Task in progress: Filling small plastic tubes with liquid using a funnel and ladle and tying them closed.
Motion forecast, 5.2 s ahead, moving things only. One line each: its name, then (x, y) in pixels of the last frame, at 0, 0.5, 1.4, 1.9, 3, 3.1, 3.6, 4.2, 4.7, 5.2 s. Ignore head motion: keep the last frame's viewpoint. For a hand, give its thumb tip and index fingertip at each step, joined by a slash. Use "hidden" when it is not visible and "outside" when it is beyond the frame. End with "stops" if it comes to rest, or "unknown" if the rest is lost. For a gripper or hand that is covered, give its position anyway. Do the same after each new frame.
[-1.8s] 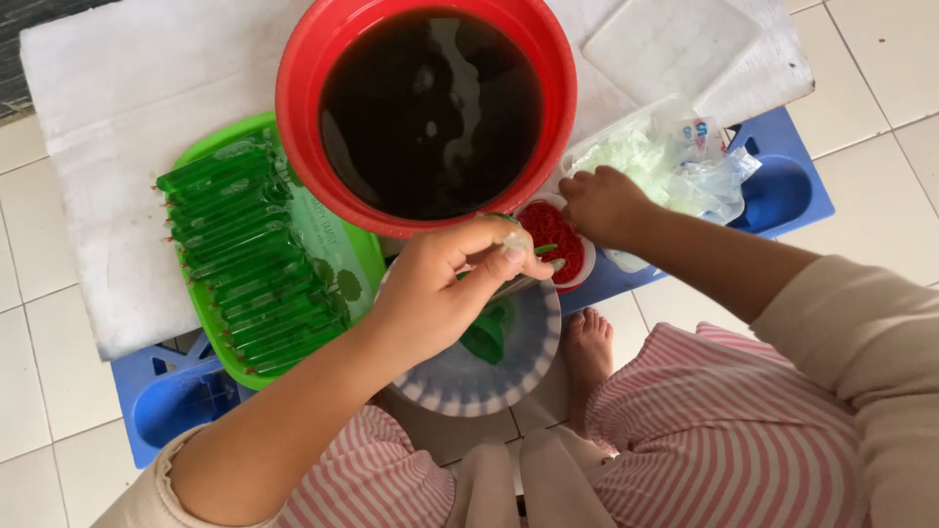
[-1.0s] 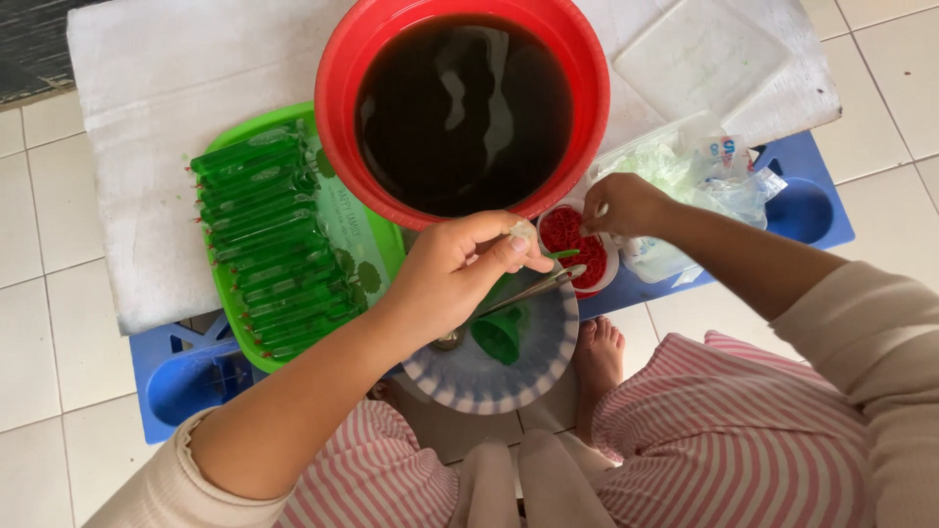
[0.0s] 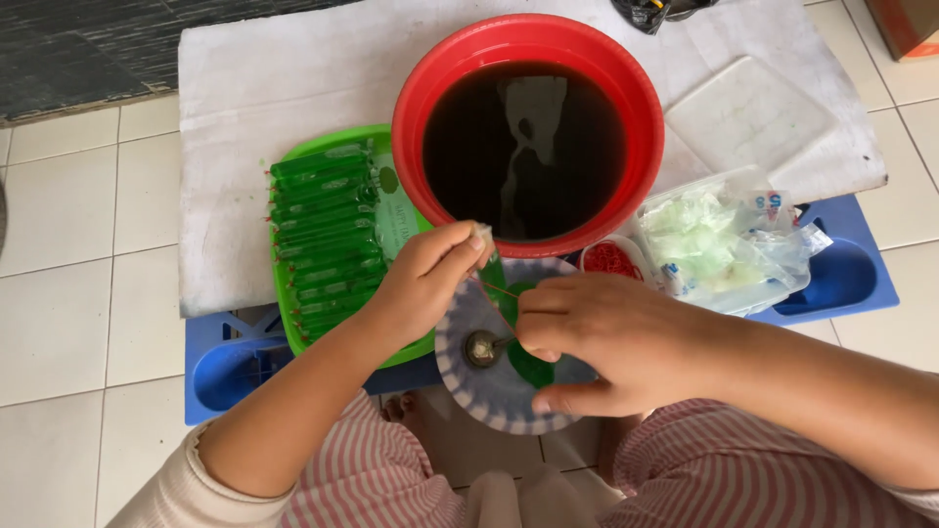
filled green plastic tube: (491, 271) (617, 354) (503, 283) (476, 247) (458, 243) (472, 332) (444, 361) (469, 320) (466, 385) (466, 313)
red rubber band: (502, 290) (509, 292) (520, 295) (508, 275) (494, 275) (496, 281) (502, 299) (482, 224) (483, 244) (484, 267)
left hand: (481, 236)/(484, 269) (504, 243)/(502, 270) (502, 272)/(500, 298) (476, 240)/(486, 268) (459, 236)/(470, 262) (455, 241)/(462, 270) (479, 266)/(476, 289) (471, 252)/(475, 274) (521, 343)/(493, 332) (440, 264)/(461, 289)
right hand: (533, 402)/(536, 364) (518, 311)/(535, 278) (530, 324)/(532, 300) (522, 298)/(526, 282) (516, 312)/(511, 287) (522, 301)/(520, 286) (524, 299)/(517, 293) (565, 177)/(497, 211) (518, 275)/(505, 291) (517, 223)/(513, 274)

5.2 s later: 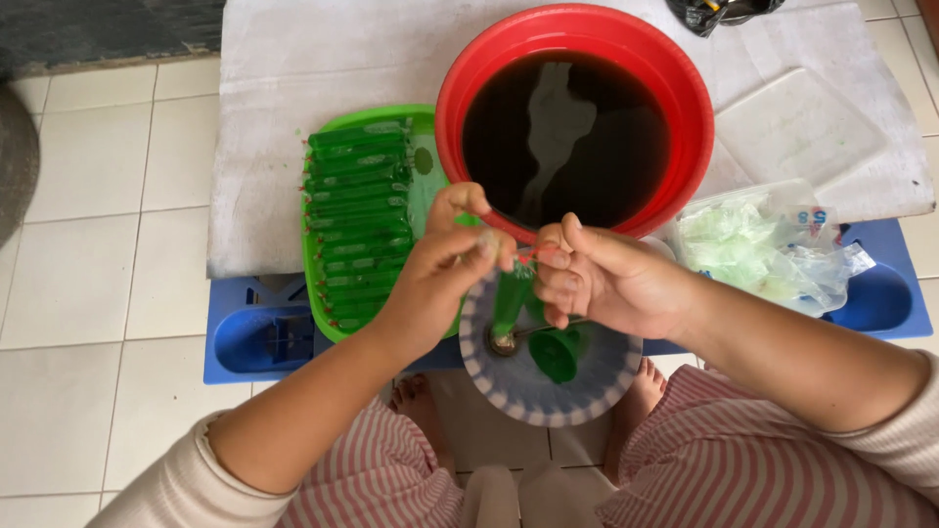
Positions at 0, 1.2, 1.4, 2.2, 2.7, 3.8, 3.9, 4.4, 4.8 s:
filled green plastic tube: (511, 298) (437, 272) (441, 280) (406, 253) (402, 239) (401, 205) (393, 189) (349, 149) (363, 143)
red rubber band: (534, 254) (447, 235) (448, 235) (417, 228) (428, 226) (415, 179) (387, 172) (289, 148) (316, 156)
left hand: (493, 245)/(508, 274) (432, 232)/(448, 242) (423, 234)/(439, 234) (398, 218)/(407, 207) (427, 224)/(429, 215) (447, 210)/(417, 172) (428, 192)/(408, 164) (310, 147)/(313, 157) (327, 151)/(329, 165)
right hand: (573, 212)/(560, 264) (462, 235)/(443, 228) (445, 241)/(438, 235) (420, 229)/(420, 224) (433, 222)/(430, 222) (411, 179)/(410, 174) (402, 172)/(399, 162) (387, 170)/(385, 138) (415, 149)/(405, 130)

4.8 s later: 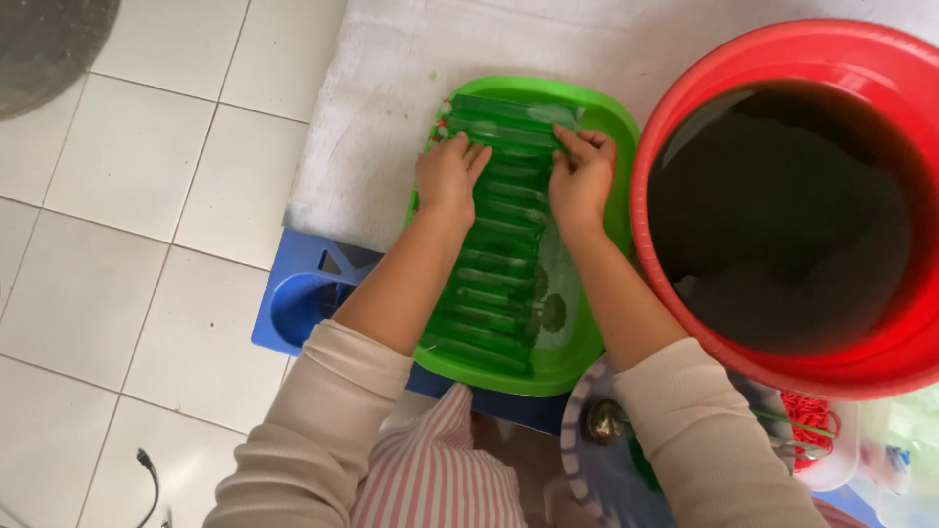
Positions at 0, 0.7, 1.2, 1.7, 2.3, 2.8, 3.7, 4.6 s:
filled green plastic tube: (508, 136) (524, 158) stops
clear plastic tube sleeve: hidden hidden hidden outside outside (753, 337) (866, 474) (857, 503)
green funnel: (643, 462) (643, 462) (643, 462) (643, 462) (643, 462) (658, 476) outside outside
left hand: (463, 134)/(451, 143) (556, 152)/(513, 144) outside (868, 479)/(861, 456) (906, 362)/(883, 413) (762, 337)/(778, 300) (852, 515)/(850, 477) outside/(880, 504)
right hand: (559, 155)/(558, 129) (559, 233)/(557, 204) outside (925, 411)/(935, 392) outside (674, 506)/(663, 462) outside outside

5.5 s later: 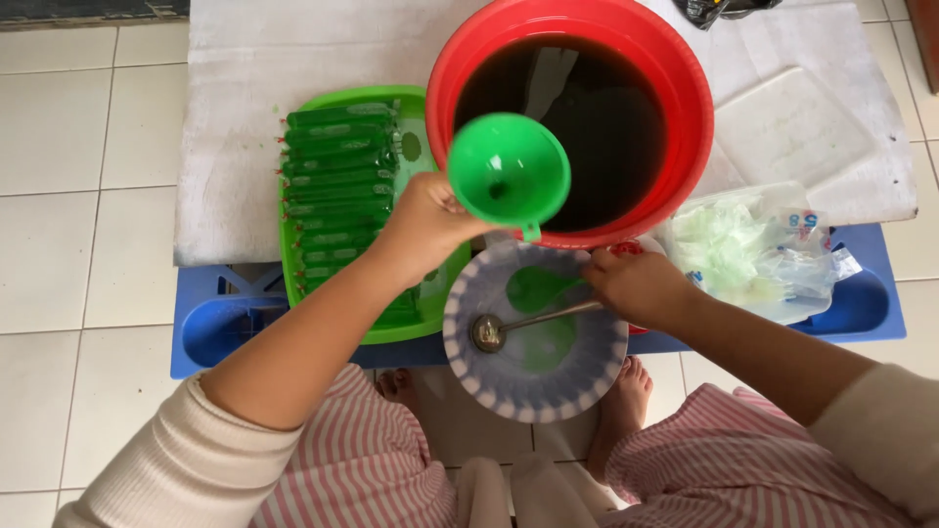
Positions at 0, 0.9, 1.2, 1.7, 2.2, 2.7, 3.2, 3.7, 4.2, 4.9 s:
clear plastic tube sleeve: hidden (549, 255) (531, 266) (546, 251) (545, 248) (541, 246) (522, 242) (512, 244) (497, 236) (495, 241)
green funnel: (508, 172) (527, 187) (475, 192) (521, 185) (524, 181) (522, 174) (512, 178) (499, 177) stops
green plastic ladle: (538, 287) (607, 171) (546, 200) hidden hidden hidden (577, 202) (501, 160) (515, 160) (536, 161)
left hand: (516, 216)/(517, 197) (527, 258)/(514, 234) (536, 235)/(477, 200) (542, 222)/(513, 211) (538, 217)/(526, 196) (538, 212)/(527, 193) (519, 217)/(510, 204) (507, 216)/(499, 207) (499, 215)/(488, 206) (498, 219)/(490, 200)
right hand: (600, 284)/(593, 274) (642, 127)/(650, 134) (567, 163)/(573, 171) (502, 125)/(504, 139) (520, 69)/(519, 68) (600, 75)/(610, 71) (566, 174)/(610, 152) (500, 126)/(523, 138) (574, 97)/(580, 103) (542, 135)/(568, 143)

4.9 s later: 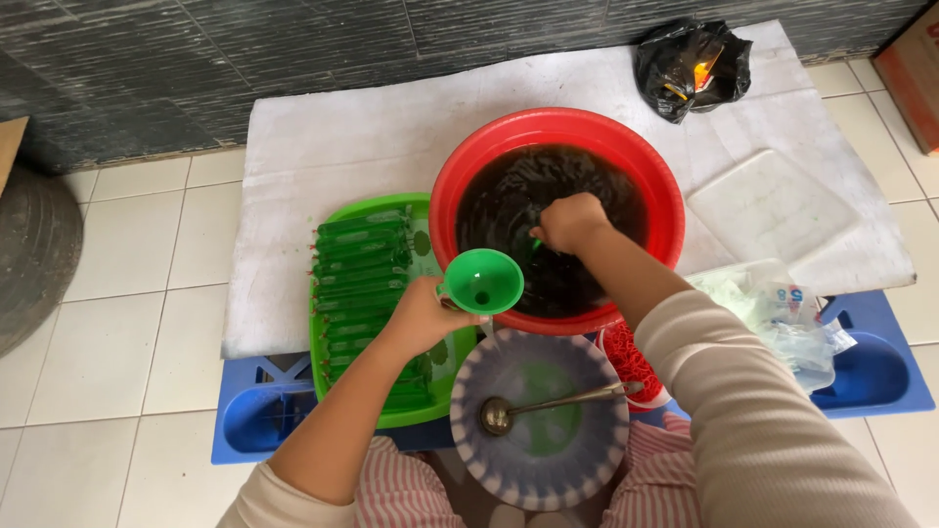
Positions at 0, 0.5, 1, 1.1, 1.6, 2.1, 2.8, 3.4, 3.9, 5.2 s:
clear plastic tube sleeve: (489, 333) (487, 334) (485, 338) (485, 337) (487, 336) (484, 326) (479, 323) (466, 325) (488, 317) (491, 317)
green funnel: (483, 282) (487, 284) (492, 285) (492, 284) (499, 286) (488, 273) (481, 267) (479, 267) (498, 263) (482, 251)
green plastic ladle: (536, 245) (582, 218) (601, 265) (589, 272) (509, 244) (555, 185) (529, 281) (548, 225) (515, 243) (561, 251)
left hand: (489, 314)/(483, 296) (491, 320)/(488, 298) (489, 325)/(485, 301) (489, 323)/(486, 302) (494, 324)/(493, 302) (489, 315)/(488, 294) (484, 308)/(482, 289) (474, 305)/(466, 286) (497, 300)/(484, 277) (488, 292)/(483, 273)
right hand: (535, 228)/(560, 231) (588, 194)/(597, 200) (593, 234)/(604, 233) (584, 236)/(599, 238) (516, 234)/(544, 242) (611, 187)/(609, 186) (570, 254)/(571, 266) (602, 206)/(600, 218) (572, 204)/(572, 219) (600, 240)/(602, 242)

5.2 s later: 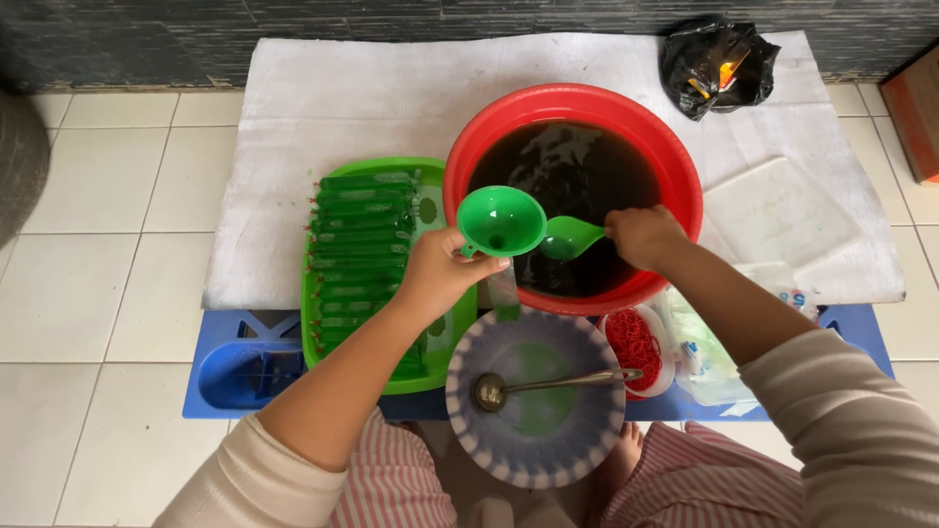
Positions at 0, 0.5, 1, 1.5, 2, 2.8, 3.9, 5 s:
green funnel: (502, 221) (502, 224) (511, 229) (518, 237) (511, 225) (508, 215) (515, 224) (512, 207)
green plastic ladle: (568, 238) (548, 262) (560, 163) (522, 187) (542, 144) (548, 269) (529, 196) (551, 266)
left hand: (503, 265)/(499, 244) (505, 263)/(502, 242) (513, 270)/(513, 255) (520, 268)/(520, 251) (517, 264)/(514, 250) (514, 254)/(507, 233) (509, 255)/(511, 245) (512, 243)/(509, 223)
right hand: (609, 230)/(609, 232) (586, 245)/(587, 257) (626, 145)/(623, 172) (593, 161)/(590, 177) (608, 150)/(598, 152) (587, 254)/(588, 267) (610, 180)/(612, 194) (591, 255)/(594, 253)

